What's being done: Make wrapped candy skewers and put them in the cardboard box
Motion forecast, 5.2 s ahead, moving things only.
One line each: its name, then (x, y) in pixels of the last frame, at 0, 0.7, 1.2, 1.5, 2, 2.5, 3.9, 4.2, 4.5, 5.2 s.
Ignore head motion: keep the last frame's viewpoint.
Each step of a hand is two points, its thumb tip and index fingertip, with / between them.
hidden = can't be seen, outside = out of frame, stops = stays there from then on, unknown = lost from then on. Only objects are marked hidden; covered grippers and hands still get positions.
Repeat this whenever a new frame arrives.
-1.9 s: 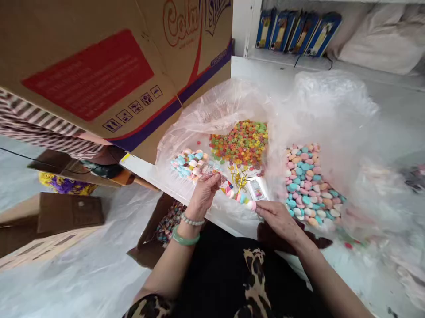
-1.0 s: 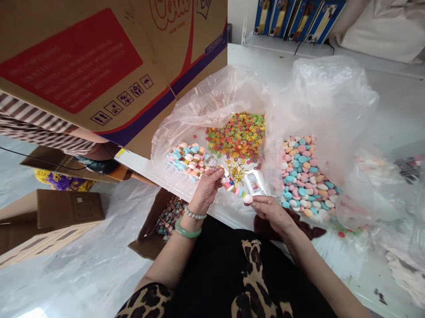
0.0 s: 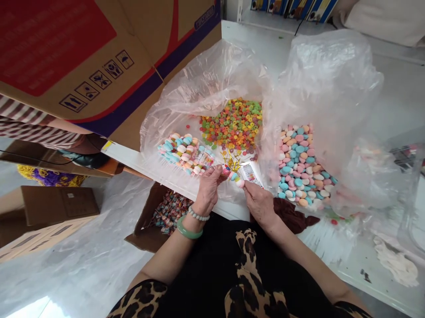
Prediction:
clear printed candy wrapper: (216, 166) (221, 165) (220, 167) (222, 167) (223, 165) (220, 166) (232, 164) (232, 163) (229, 169) (227, 164)
left hand: (222, 166)/(224, 171) (227, 165)/(226, 171) (220, 166)/(223, 170) (228, 170)/(229, 175) (225, 167)/(228, 177) (220, 162)/(225, 161) (237, 173)/(234, 176) (234, 174)/(233, 181) (239, 180)/(236, 187) (228, 161)/(227, 161)
right hand: (246, 187)/(242, 189) (236, 186)/(234, 193) (237, 194)/(232, 196) (233, 194)/(229, 196) (240, 184)/(244, 197) (236, 189)/(240, 199) (242, 179)/(245, 186) (241, 180)/(244, 186) (242, 180)/(245, 187) (243, 186)/(239, 187)

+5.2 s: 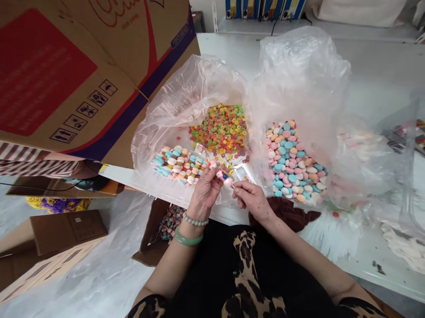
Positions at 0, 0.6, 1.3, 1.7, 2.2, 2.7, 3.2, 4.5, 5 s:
pastel marshmallow candy skewer: (221, 176) (227, 177) (229, 174) (230, 171) (225, 179) (226, 175) (225, 171) (220, 174) (224, 171)
clear printed candy wrapper: (216, 170) (221, 169) (226, 167) (227, 164) (221, 175) (222, 173) (222, 166) (217, 171) (221, 167)
left hand: (217, 167)/(216, 167) (224, 171)/(224, 180) (237, 178)/(235, 184) (226, 169)/(232, 171) (225, 172)/(223, 172) (231, 176)/(231, 175) (230, 178)/(229, 184) (220, 171)/(223, 173) (234, 180)/(235, 180)
right hand: (234, 190)/(232, 192) (235, 187)/(234, 192) (235, 184)/(239, 195) (239, 180)/(240, 188) (231, 188)/(235, 189) (234, 183)/(236, 190) (236, 184)/(235, 184) (230, 186)/(229, 191) (236, 181)/(235, 188)

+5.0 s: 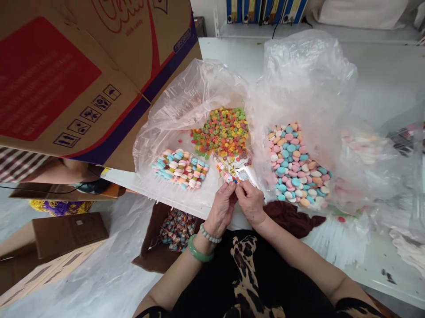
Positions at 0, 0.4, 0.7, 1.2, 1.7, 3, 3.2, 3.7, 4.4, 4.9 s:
pastel marshmallow candy skewer: (225, 174) (225, 175) (224, 174) (224, 175) (228, 178) (226, 176) (228, 172) (228, 174) (226, 172) (226, 183)
clear printed candy wrapper: (222, 170) (221, 171) (221, 168) (221, 171) (225, 173) (223, 174) (226, 169) (226, 171) (225, 170) (224, 182)
left hand: (235, 183)/(236, 183) (224, 173)/(226, 177) (227, 175)/(229, 178) (225, 176)/(229, 174) (230, 175)/(236, 174) (236, 190)/(235, 195) (239, 189)/(238, 193) (223, 165)/(233, 169) (232, 181)/(229, 181) (236, 199)/(234, 208)
right hand: (237, 184)/(237, 192) (235, 189)/(235, 195) (232, 186)/(237, 196) (232, 187)/(232, 193) (234, 187)/(237, 193) (236, 185)/(239, 192) (239, 183)/(241, 189) (234, 184)/(235, 192) (242, 196)/(242, 199) (241, 202)/(239, 206)

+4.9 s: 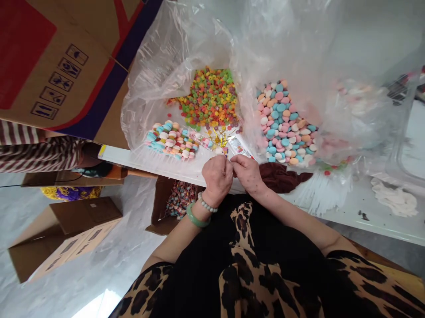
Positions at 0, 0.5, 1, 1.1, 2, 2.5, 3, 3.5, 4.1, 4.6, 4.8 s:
pastel marshmallow candy skewer: (215, 146) (212, 140) (208, 137) (208, 139) (215, 137) (216, 138) (209, 137) (213, 141) (207, 137) (208, 138) (193, 145)
clear printed candy wrapper: (214, 145) (212, 140) (208, 137) (208, 139) (215, 137) (215, 137) (208, 137) (212, 140) (206, 136) (207, 137) (192, 144)
left hand: (226, 160)/(225, 168) (221, 146)/(225, 156) (217, 146)/(218, 158) (219, 147)/(219, 160) (220, 150)/(220, 155) (220, 146)/(225, 152) (224, 147)/(222, 148) (229, 151)/(230, 155) (222, 146)/(225, 143) (221, 156)/(225, 162) (209, 146)/(212, 153)
right hand: (231, 163)/(230, 167) (234, 162)/(233, 167) (228, 160)/(226, 164) (228, 159)/(226, 162) (229, 159)/(228, 162) (232, 155)/(229, 156) (226, 160)/(224, 164) (233, 155)/(228, 152) (222, 155)/(221, 155) (222, 157)/(227, 170) (216, 163)/(218, 158)

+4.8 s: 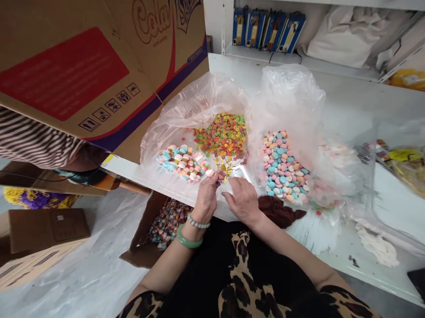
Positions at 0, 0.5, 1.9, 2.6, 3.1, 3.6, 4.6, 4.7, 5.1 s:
pastel marshmallow candy skewer: (207, 171) (207, 182) (220, 171) (229, 185) (221, 229) (202, 220) hidden hidden hidden
clear printed candy wrapper: (207, 170) (207, 180) (220, 170) (230, 185) (222, 230) (202, 221) hidden hidden hidden
gold twist tie: hidden (220, 195) (214, 178) (222, 197) (214, 199) (206, 201) hidden hidden hidden
left hand: (221, 174)/(222, 181) (220, 194)/(221, 198) (220, 179)/(216, 187) (223, 196)/(223, 202) (208, 207)/(206, 211) (203, 197)/(213, 210) (205, 210)/(207, 207) (215, 205)/(216, 205) (244, 202)/(241, 207)
right hand: (224, 190)/(226, 185) (219, 196)/(221, 204) (220, 180)/(215, 182) (221, 200)/(224, 191) (213, 208)/(215, 212) (205, 205)/(211, 211) (255, 186)/(254, 182) (258, 184)/(257, 184) (262, 182)/(262, 182)

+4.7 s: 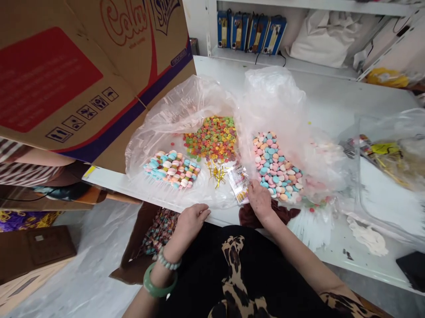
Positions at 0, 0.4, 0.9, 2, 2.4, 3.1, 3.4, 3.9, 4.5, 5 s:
clear printed candy wrapper: (238, 184) (239, 186) (236, 188) (215, 195) (212, 194) (200, 200) (184, 205) (164, 215) (174, 198) (210, 183)
pastel marshmallow candy skewer: hidden hidden hidden hidden hidden hidden hidden (177, 181) (211, 176) (233, 196)
left hand: (208, 211)/(210, 211) (238, 206)/(235, 211) (232, 200)/(227, 207) (214, 188)/(212, 194) (204, 183)/(203, 186) (197, 196)/(199, 199) (181, 202)/(182, 204) (161, 208)/(161, 208) (165, 191)/(165, 193) (203, 180)/(202, 181)
right hand: (251, 186)/(250, 186) (254, 184)/(255, 183) (247, 189)/(246, 192) (214, 198)/(219, 200) (214, 193)/(220, 200) (208, 195)/(209, 202) (220, 184)/(216, 184) (176, 194)/(178, 193) (219, 195)/(220, 200) (250, 210)/(246, 212)

